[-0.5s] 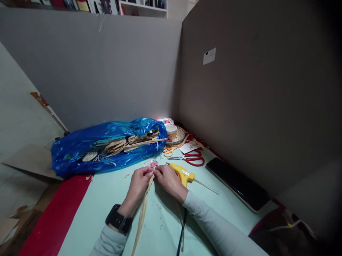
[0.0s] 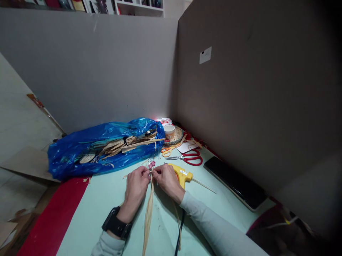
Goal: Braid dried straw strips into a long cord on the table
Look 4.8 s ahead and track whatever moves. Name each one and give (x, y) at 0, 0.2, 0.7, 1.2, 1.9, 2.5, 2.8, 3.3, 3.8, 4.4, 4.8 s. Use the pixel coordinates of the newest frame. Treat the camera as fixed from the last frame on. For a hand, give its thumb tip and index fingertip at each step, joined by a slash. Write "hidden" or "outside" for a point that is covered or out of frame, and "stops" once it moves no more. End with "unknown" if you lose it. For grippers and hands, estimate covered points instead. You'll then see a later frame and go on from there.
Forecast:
braid of dried straw strips: (152, 181) (154, 173) (152, 180) (156, 177) (152, 174) (148, 181) (149, 177) (153, 173) (158, 181) (155, 179) (152, 178)
left hand: (163, 170)/(167, 174) (167, 174)/(171, 173) (162, 167)/(164, 173) (171, 168)/(168, 173) (169, 172)/(170, 174) (170, 172)/(170, 175) (167, 174)/(165, 181) (168, 181)/(174, 180) (167, 176)/(169, 182) (174, 169)/(170, 177) (171, 174)/(169, 180)
right hand: (169, 170)/(170, 180) (170, 170)/(170, 178) (171, 169)/(166, 176) (172, 173)/(165, 179) (167, 187)/(164, 181) (170, 169)/(169, 170) (168, 172)/(166, 181) (170, 171)/(172, 180) (171, 173)/(170, 180) (174, 172)/(169, 179) (171, 181)/(170, 182)

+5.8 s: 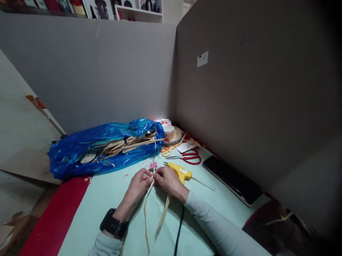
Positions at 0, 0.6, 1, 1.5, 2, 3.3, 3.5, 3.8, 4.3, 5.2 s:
braid of dried straw strips: (153, 182) (154, 175) (153, 179) (156, 183) (153, 178) (152, 188) (154, 181) (153, 179) (157, 182) (154, 181)
left hand: (169, 177)/(166, 175) (175, 189)/(179, 187) (170, 171)/(171, 176) (173, 173)/(171, 182) (171, 175)/(172, 180) (164, 177)/(167, 183) (168, 181)/(173, 182) (171, 183)/(175, 188) (173, 176)/(170, 181) (171, 175)/(169, 185)
right hand: (172, 175)/(171, 182) (172, 174)/(173, 183) (171, 172)/(166, 180) (173, 175)/(173, 181) (170, 188)/(167, 187) (171, 176)/(170, 184) (171, 176)/(169, 183) (168, 176)/(169, 183) (170, 176)/(168, 185) (170, 185)/(169, 188)

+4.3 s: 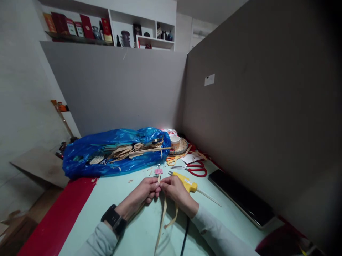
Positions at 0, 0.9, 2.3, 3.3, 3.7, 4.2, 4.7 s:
left hand: (178, 183)/(174, 188) (176, 182)/(173, 192) (172, 186)/(172, 195) (179, 182)/(175, 190) (176, 186)/(169, 196) (177, 185)/(171, 194) unknown
right hand: (174, 184)/(172, 193) (174, 192)/(172, 196) (176, 185)/(175, 195) (175, 185)/(173, 196) (177, 189)/(179, 197) (170, 201)/(169, 202) (174, 185)/(175, 194)

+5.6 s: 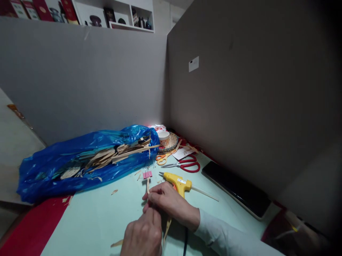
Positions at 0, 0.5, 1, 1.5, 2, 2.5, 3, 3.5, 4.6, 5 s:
braid of dried straw strips: (148, 193) (150, 198) (149, 197) (149, 201) (148, 197) (147, 205) (149, 207) (149, 195) (147, 197) (145, 204)
left hand: (169, 228)/(177, 216) (168, 188)/(165, 192) (169, 190)/(165, 196) (168, 196)/(161, 205) (167, 195)/(162, 204) (169, 197)/(166, 202) (163, 205)/(166, 213) (168, 211)/(167, 224) (168, 198)/(161, 207) (166, 199)/(163, 204)
right hand: (165, 197)/(160, 206) (165, 198)/(164, 210) (164, 198)/(165, 211) (170, 196)/(172, 202) (164, 220)/(163, 218) (164, 194)/(170, 205) (168, 197)/(167, 210) (167, 198)/(167, 210) (168, 213)/(168, 214) (161, 205)/(166, 211)

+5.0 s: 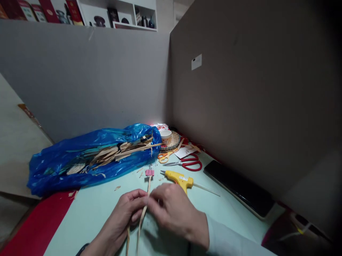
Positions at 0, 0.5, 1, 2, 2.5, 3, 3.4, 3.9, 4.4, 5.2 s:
left hand: (167, 195)/(164, 200) (170, 198)/(167, 200) (162, 198)/(163, 212) (171, 193)/(169, 199) (172, 194)/(168, 201) (172, 193)/(164, 210) (169, 193)/(162, 208) (167, 195)/(164, 207) (169, 199)/(168, 206) (166, 200)/(163, 208)
right hand: (163, 201)/(167, 207) (166, 196)/(172, 207) (169, 196)/(170, 210) unknown

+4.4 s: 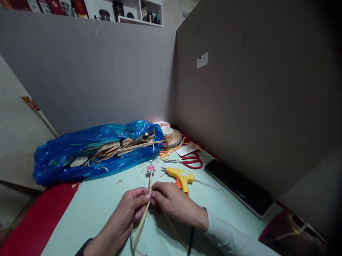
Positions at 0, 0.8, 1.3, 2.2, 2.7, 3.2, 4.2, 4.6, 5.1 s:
left hand: (170, 193)/(169, 200) (167, 194)/(164, 201) (166, 215)/(177, 202) (174, 192)/(169, 201) (173, 198)/(164, 205) (170, 198)/(165, 205) (170, 200)/(166, 214) (175, 218)/(179, 228) (174, 196)/(170, 200)
right hand: (169, 191)/(169, 200) (171, 193)/(172, 202) (169, 194)/(177, 202) (174, 196)/(170, 206) (171, 201)/(176, 208) (166, 207)/(171, 214) (171, 195)/(174, 205) (168, 196)/(169, 207) (169, 195)/(166, 196)

